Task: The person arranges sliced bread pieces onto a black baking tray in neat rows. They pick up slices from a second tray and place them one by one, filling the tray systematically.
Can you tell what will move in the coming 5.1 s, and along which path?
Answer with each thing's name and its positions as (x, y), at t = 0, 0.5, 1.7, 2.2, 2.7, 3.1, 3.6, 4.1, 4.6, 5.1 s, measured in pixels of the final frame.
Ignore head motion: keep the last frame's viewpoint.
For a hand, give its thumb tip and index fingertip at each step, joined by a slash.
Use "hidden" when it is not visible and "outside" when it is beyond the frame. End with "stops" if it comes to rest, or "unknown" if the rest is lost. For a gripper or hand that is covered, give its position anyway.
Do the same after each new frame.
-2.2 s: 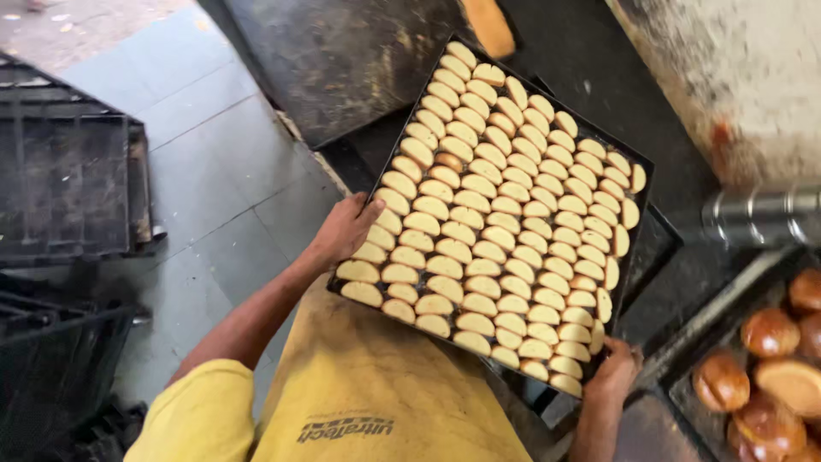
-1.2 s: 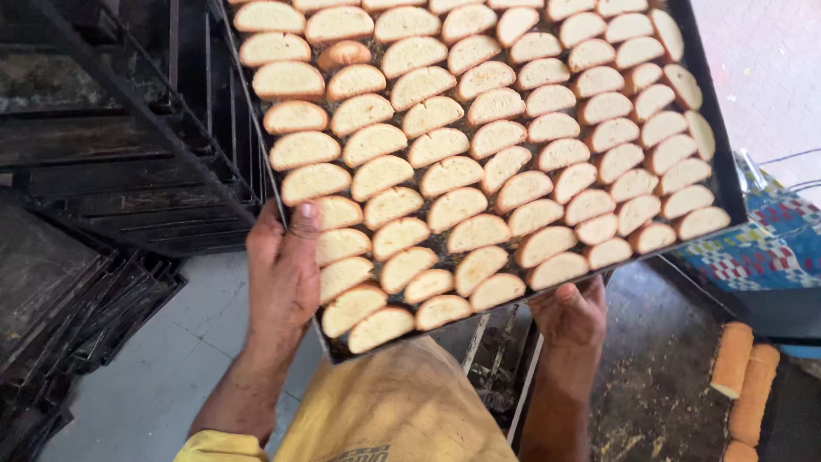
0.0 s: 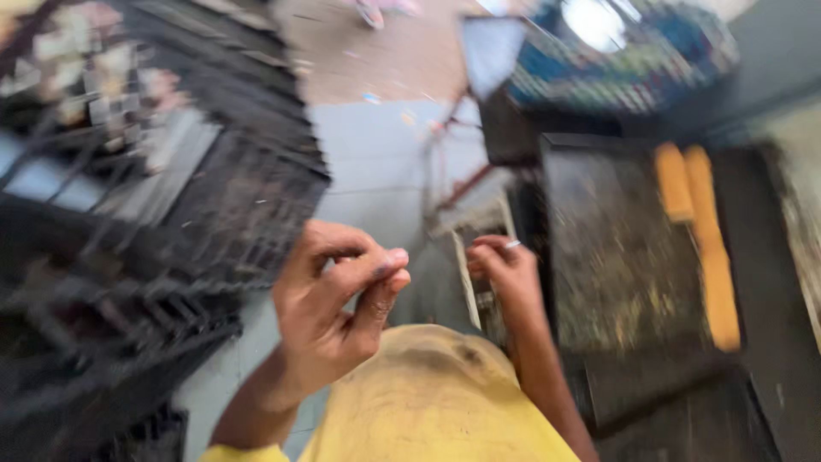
small stack of bread slices: (676, 199) (676, 199) (676, 199) (676, 199) (676, 199) (672, 189) (642, 185) (642, 244) (608, 389) (581, 383)
half-moon bread slice: hidden hidden hidden hidden hidden (650, 162) (628, 158) (658, 229) (674, 283) (674, 283)
left hand: (404, 271)/(396, 257) (653, 353)/(682, 328) outside (585, 365)/(607, 354) (618, 181)/(623, 138) (605, 186)/(626, 154) (596, 184)/(605, 145) (600, 245)/(626, 215) (594, 381)/(613, 344) (557, 370)/(576, 361)

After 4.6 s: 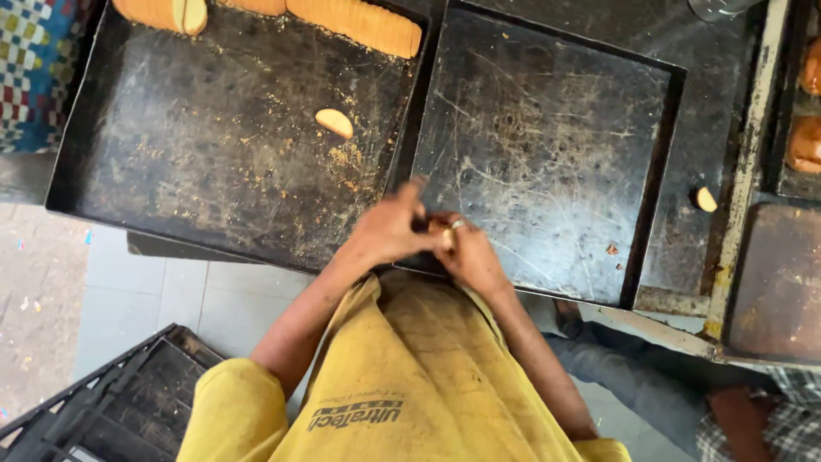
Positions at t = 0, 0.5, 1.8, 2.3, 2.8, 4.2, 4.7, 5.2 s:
small stack of bread slices: (443, 235) (442, 233) (407, 239) stops
half-moon bread slice: (333, 123) (333, 123) (393, 161) (435, 183) (403, 193) stops
small crusty bread end slice: (706, 199) (706, 199) (706, 199) (700, 195) (619, 149) (389, 170) stops
stack of bread slices with rounded end: (160, 10) (160, 10) (160, 10) (160, 10) (160, 10) (212, 66) (440, 158) (437, 139)
left hand: (433, 238)/(413, 184) (416, 259)/(412, 238) (396, 180)/(400, 154) (425, 196)/(435, 191) (398, 187)/(406, 176) (253, 95)/(178, 37) (451, 168)/(433, 140) (420, 163)/(418, 111)
right hand: (431, 247)/(434, 214) (437, 245)/(433, 222) (450, 255)/(452, 237) (671, 201)/(687, 181) (631, 156)/(614, 147) (409, 211)/(423, 181) (433, 170)/(452, 148) (433, 157)/(450, 125)

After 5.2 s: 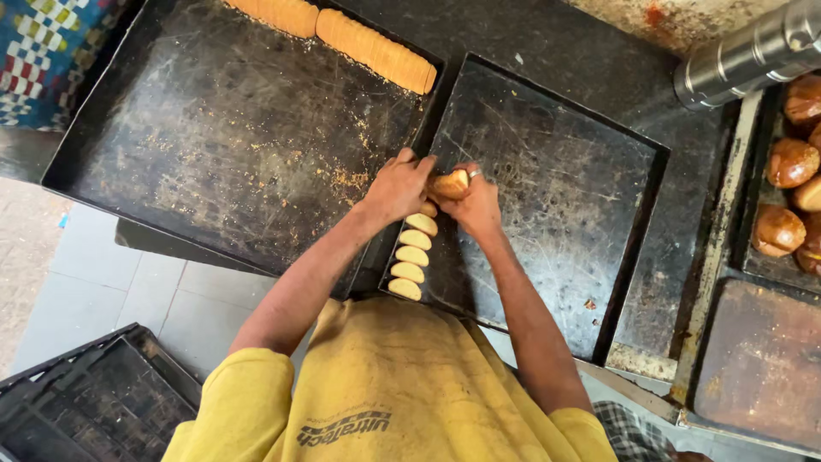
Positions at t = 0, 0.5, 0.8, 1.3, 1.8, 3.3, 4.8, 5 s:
stack of bread slices with rounded end: (449, 185) (442, 176) (455, 165) (453, 155) (462, 133) (435, 139) stops
short stack of bread slices: (417, 74) (417, 74) (417, 74) (417, 74) (417, 74) (389, 111) (376, 138) (380, 140)
thin stack of bread slices: hidden hidden hidden hidden hidden (360, 85) (371, 110) (375, 110)
thick stack of bread slices: (364, 45) (364, 45) (364, 45) (364, 45) (364, 45) (335, 68) (341, 71) (341, 71)
left hand: (428, 204)/(431, 158) (414, 192)/(419, 183) (424, 202)/(432, 193) (439, 189)/(442, 174) (444, 193)/(448, 169) (401, 131)/(402, 105) (367, 175)/(369, 122) (373, 173)/(372, 125)
right hand: (439, 198)/(457, 172) (439, 192)/(450, 164) (454, 179)/(457, 156) (455, 166)/(461, 151) (463, 145)/(466, 130) (471, 123)/(474, 107) (416, 234)/(441, 198) (408, 230)/(428, 196)

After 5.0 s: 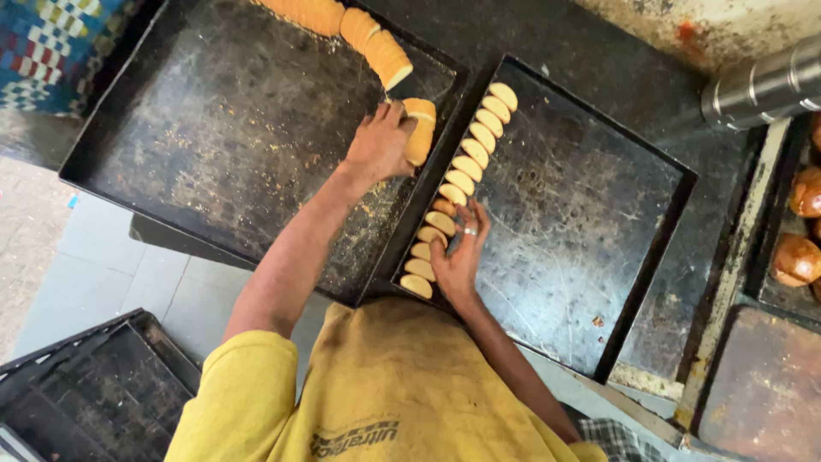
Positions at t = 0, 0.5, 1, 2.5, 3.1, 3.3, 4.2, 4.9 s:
short stack of bread slices: (418, 139) (411, 145) (449, 181) (548, 111) (507, 199) (451, 311) stops
left hand: (409, 173)/(412, 123) (404, 174)/(402, 116) (447, 211)/(443, 156) (526, 104)/(530, 91) (397, 206)/(390, 191) (427, 261)/(424, 244) (445, 310)/(442, 297) (440, 310)/(446, 299)
right hand: (440, 235)/(466, 203) (449, 232)/(478, 204) (429, 211)/(463, 173) (550, 121)/(558, 94) (495, 212)/(505, 191) (456, 319)/(452, 297) (464, 321)/(467, 294) (459, 321)/(462, 297)

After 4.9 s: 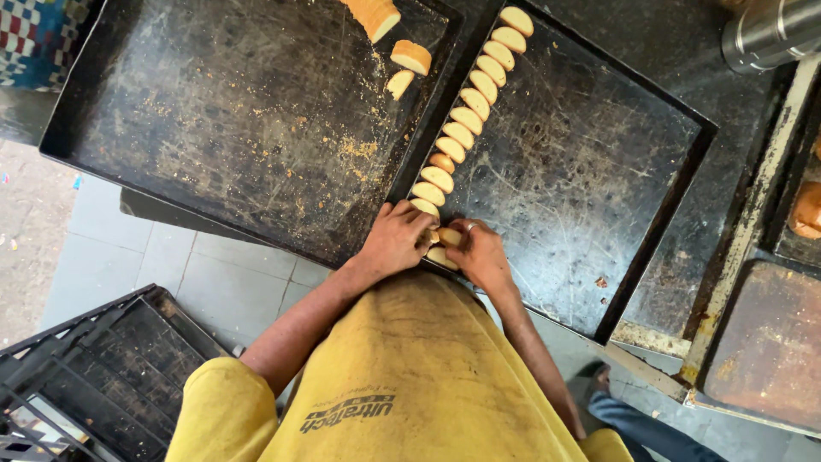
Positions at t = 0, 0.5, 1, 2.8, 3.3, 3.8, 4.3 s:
short stack of bread slices: (448, 239) (452, 238) (463, 221) (439, 229) stops
thin stack of bread slices: (410, 56) (410, 56) (410, 56) (412, 124) (478, 188) (471, 186) (484, 165)
broken bread slice: (400, 83) (400, 83) (400, 83) (418, 144) (430, 145) stops
left hand: (428, 237)/(433, 225) (433, 241)/(436, 228) (453, 243)/(463, 232) (406, 131)/(394, 97) (462, 178)/(450, 151) (450, 213)/(450, 201) (438, 185)/(444, 168)
right hand: (451, 251)/(454, 226) (475, 220)/(469, 189) (469, 201)/(474, 190) (520, 155)/(527, 147) (463, 196)/(476, 165) (467, 195)/(471, 175) (477, 178)/(483, 158)

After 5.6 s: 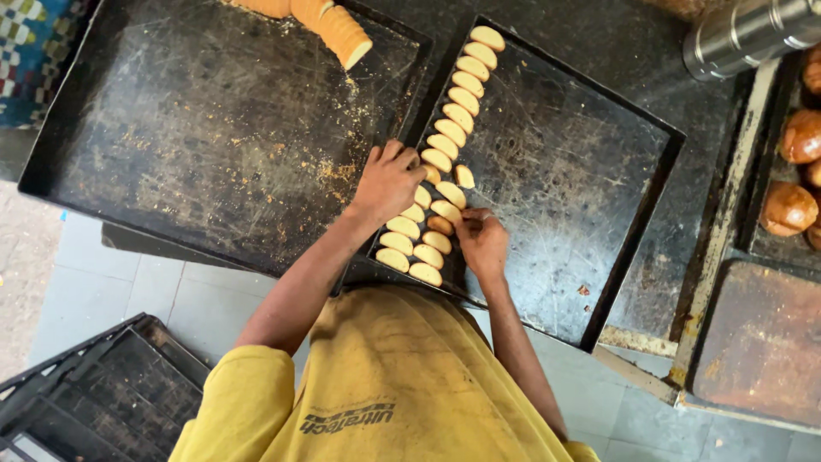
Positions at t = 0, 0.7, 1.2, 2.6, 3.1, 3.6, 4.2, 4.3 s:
small crusty bread end slice: (431, 173) (415, 182) stops
broken bread slice: (463, 176) (459, 182) (447, 185) stops
thick stack of bread slices: (345, 37) (345, 37) (342, 47) (478, 152) (488, 132) (496, 118) (500, 102) (486, 121)
left hand: (412, 182)/(418, 177) (386, 130)/(383, 104) (357, 79)/(319, 29) (439, 167)/(439, 162) (443, 168)/(441, 161) (463, 185)/(463, 172) (426, 187)/(428, 161) (384, 113)/(365, 83)
right hand: (460, 216)/(470, 211) (474, 192)/(472, 175) (468, 222)/(476, 207) (472, 164)/(481, 144) (488, 141)/(491, 122) (489, 126)/(496, 106) (500, 106)/(508, 83) (501, 111)/(512, 89)

